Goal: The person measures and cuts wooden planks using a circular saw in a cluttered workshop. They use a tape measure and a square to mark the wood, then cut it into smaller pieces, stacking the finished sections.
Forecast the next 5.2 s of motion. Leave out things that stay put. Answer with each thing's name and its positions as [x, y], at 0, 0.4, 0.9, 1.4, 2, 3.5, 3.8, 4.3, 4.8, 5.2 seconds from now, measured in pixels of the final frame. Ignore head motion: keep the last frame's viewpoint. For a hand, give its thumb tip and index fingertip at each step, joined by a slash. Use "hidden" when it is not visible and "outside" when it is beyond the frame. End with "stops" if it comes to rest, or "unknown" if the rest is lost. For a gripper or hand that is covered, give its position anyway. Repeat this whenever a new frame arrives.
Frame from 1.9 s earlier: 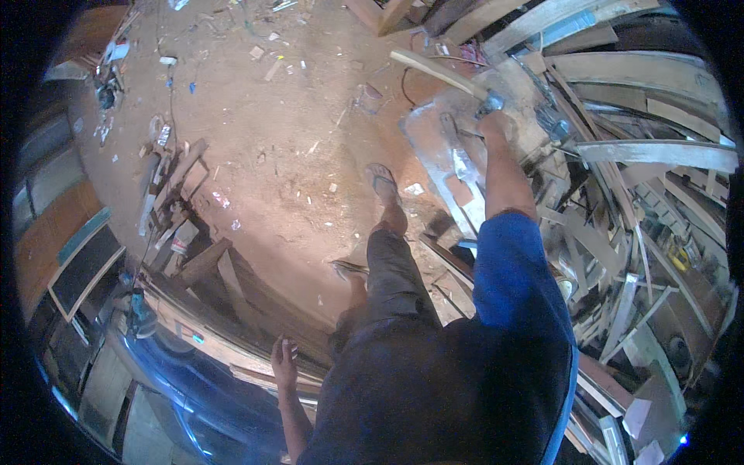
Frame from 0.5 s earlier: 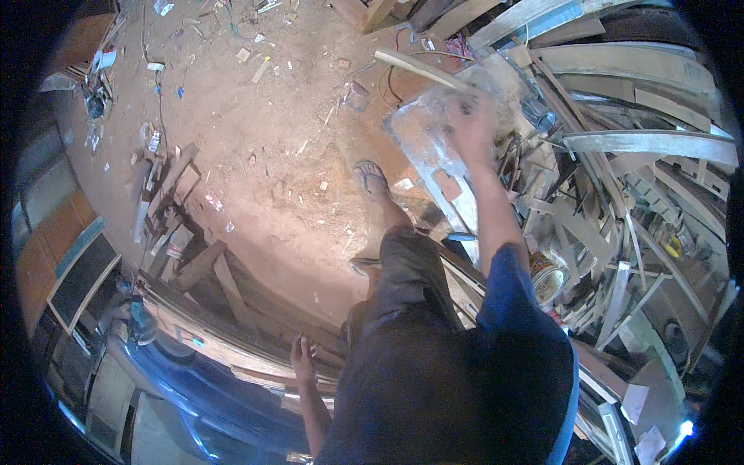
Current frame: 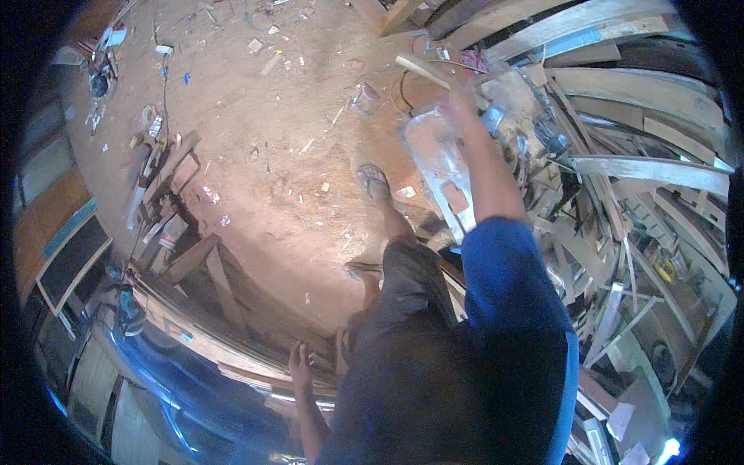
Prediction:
axe with wooden handle: [446, 83] [432, 70] [314, 283] [262, 348] [255, 387] [256, 393] [253, 418] [253, 375] [240, 364] [254, 357]
long brown wooden plank: hidden hidden [246, 379] [246, 379] [246, 379] [246, 379] [246, 379] [246, 379] [246, 379] [270, 382]
left hand: [302, 345]/[302, 341] [313, 355]/[314, 349] [333, 354]/[337, 349] [336, 376]/[340, 368] [344, 394]/[348, 386] [280, 392]/[284, 391] [281, 392]/[285, 391] [280, 390]/[285, 390] [308, 400]/[298, 406] [295, 391]/[290, 397]
right hand: [456, 84]/[461, 85] [442, 61]/[438, 64] [302, 212]/[308, 215] [256, 331]/[256, 326] [260, 383]/[258, 379] [262, 388]/[258, 378] [257, 414]/[255, 405] [261, 367]/[257, 357] [244, 358]/[236, 351] [254, 354]/[246, 346]

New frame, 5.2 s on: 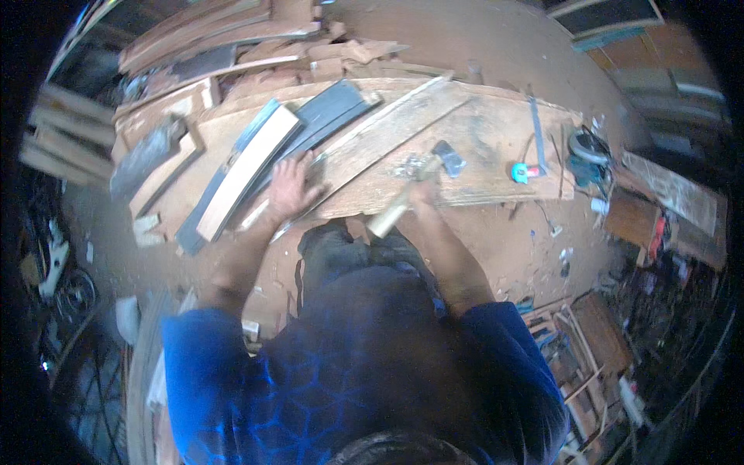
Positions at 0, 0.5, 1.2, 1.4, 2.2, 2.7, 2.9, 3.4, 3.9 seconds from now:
axe with wooden handle: [416, 188] [410, 172] stops
teal circular saw: [588, 157] [588, 157] [581, 150] [589, 154] [578, 265] [600, 237] [602, 225] [601, 223] [598, 215]
long brown wooden plank: [355, 149] [375, 132] [430, 93] [427, 93] [529, 154] [534, 169] [539, 169] stops
left hand: [315, 189]/[296, 149] [358, 182]/[337, 136] [442, 129]/[410, 97] [416, 144]/[384, 101] [538, 194]/[535, 154] [560, 195]/[565, 164] stops
right hand: [410, 177]/[423, 173] [478, 202]/[485, 192] [562, 168]/[562, 163] [572, 168]/[574, 158] [577, 270]/[575, 268] [591, 251]/[591, 245] [592, 242]/[592, 237] [591, 240]/[590, 235] [587, 231]/[587, 228]

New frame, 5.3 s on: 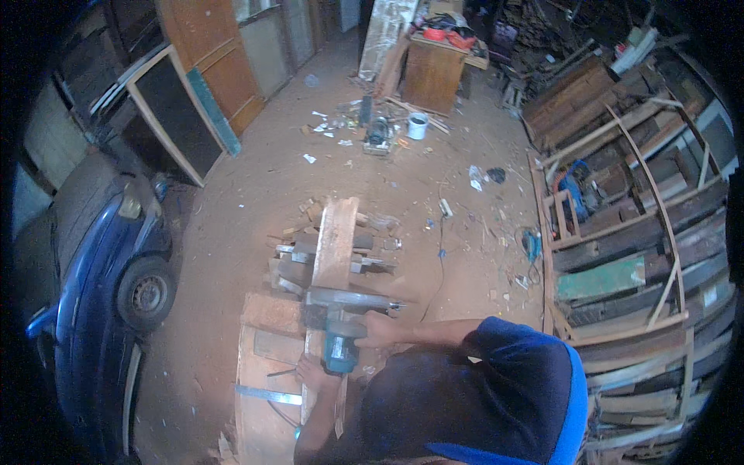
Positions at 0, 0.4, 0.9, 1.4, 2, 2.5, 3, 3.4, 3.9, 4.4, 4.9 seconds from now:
teal circular saw: [342, 322] [335, 317] [328, 321] [331, 320] [347, 320] [455, 319] [338, 324] [287, 353] [281, 377] [274, 385] [274, 385]
long brown wooden plank: [328, 285] [335, 278] [335, 274] [335, 278] [321, 407] [307, 368] [330, 445] outside outside outside outside
left hand: [341, 368]/[300, 355] [347, 364]/[308, 354] [352, 366]/[309, 358] [356, 364]/[313, 360] [349, 366]/[313, 358] [351, 399]/[302, 402] outside outside outside outside outside
right hand: [358, 343]/[352, 323] [351, 343]/[344, 324] [351, 340]/[344, 326] [344, 342]/[336, 327] [360, 348]/[348, 328] [460, 316]/[448, 302] [353, 334]/[341, 322] [300, 360]/[302, 355] [331, 375]/[320, 370] outside outside

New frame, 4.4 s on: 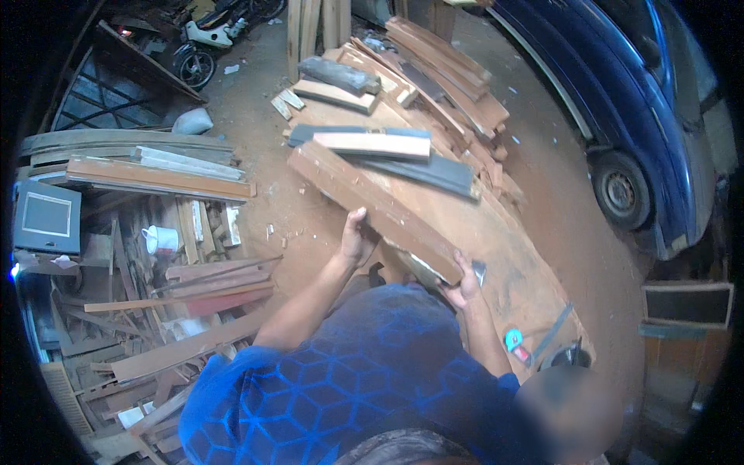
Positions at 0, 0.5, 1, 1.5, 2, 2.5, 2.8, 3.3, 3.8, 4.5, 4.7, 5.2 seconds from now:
long brown wooden plank: [378, 213] [357, 193] [355, 138] [366, 140] [371, 142] [379, 146] [368, 158] stops
weathered gray board: [338, 76] [338, 76] [338, 76] [338, 76] [332, 75] [326, 60] [320, 60] [338, 80] [344, 102] [340, 96] [354, 114] [402, 276]
left hand: [359, 208]/[378, 200] [319, 146]/[330, 152] [314, 102]/[323, 113] [323, 98]/[332, 112] [331, 102]/[337, 113] [337, 111]/[340, 125] [286, 90]/[289, 99] [302, 75]/[297, 80] [296, 76]/[293, 80] [291, 83]/[293, 84] [309, 84]/[314, 82] [366, 179]/[377, 162]
right hand: [456, 255]/[441, 252] [386, 176]/[410, 170] [365, 124]/[372, 129] [369, 94]/[383, 92] [352, 88]/[359, 69] [343, 66]/[355, 54] [341, 68]/[356, 58] [370, 82]/[385, 76] [389, 89]/[396, 91] [430, 128]/[445, 134] [467, 192]/[482, 193] [456, 394]/[470, 390]

